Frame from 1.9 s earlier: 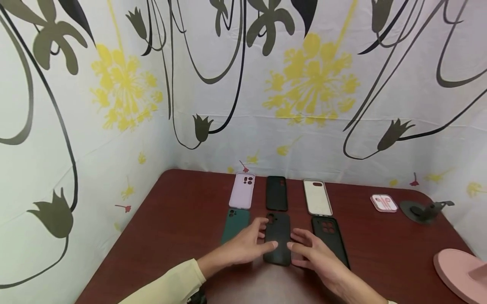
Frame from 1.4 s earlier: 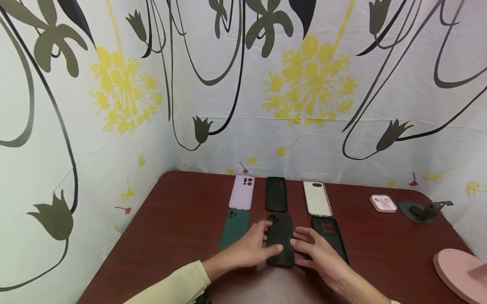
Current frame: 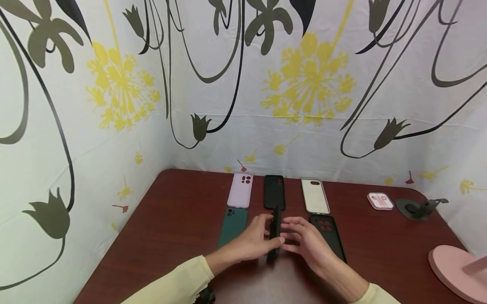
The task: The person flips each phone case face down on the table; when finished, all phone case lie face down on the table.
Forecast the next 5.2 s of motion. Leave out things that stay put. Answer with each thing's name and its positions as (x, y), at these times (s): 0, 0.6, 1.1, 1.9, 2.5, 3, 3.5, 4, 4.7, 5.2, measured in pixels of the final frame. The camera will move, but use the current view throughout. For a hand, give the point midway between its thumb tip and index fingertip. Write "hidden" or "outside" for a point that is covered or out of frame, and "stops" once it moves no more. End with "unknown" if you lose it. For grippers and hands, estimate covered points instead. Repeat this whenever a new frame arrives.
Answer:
left hand: (282, 227) (275, 225) (274, 226) (273, 228) (271, 233) (270, 236) (269, 236) (258, 224) (228, 220) (231, 225)
right hand: (291, 222) (281, 230) (286, 233) (293, 231) (292, 231) (291, 232) (289, 230) (283, 224) (256, 228) (251, 227)

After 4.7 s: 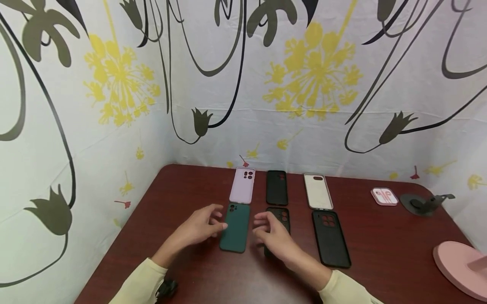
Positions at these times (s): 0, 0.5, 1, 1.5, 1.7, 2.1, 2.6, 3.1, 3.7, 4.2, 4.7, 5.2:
left hand: (230, 216) (234, 221) (235, 221) (239, 221) (240, 221) (245, 222) (247, 222) (245, 220) (243, 220) (237, 218) (230, 217) (228, 219)
right hand: (258, 224) (253, 224) (252, 224) (256, 223) (258, 223) (262, 220) (260, 215) (255, 214) (249, 221) (242, 224) (242, 228) (246, 225)

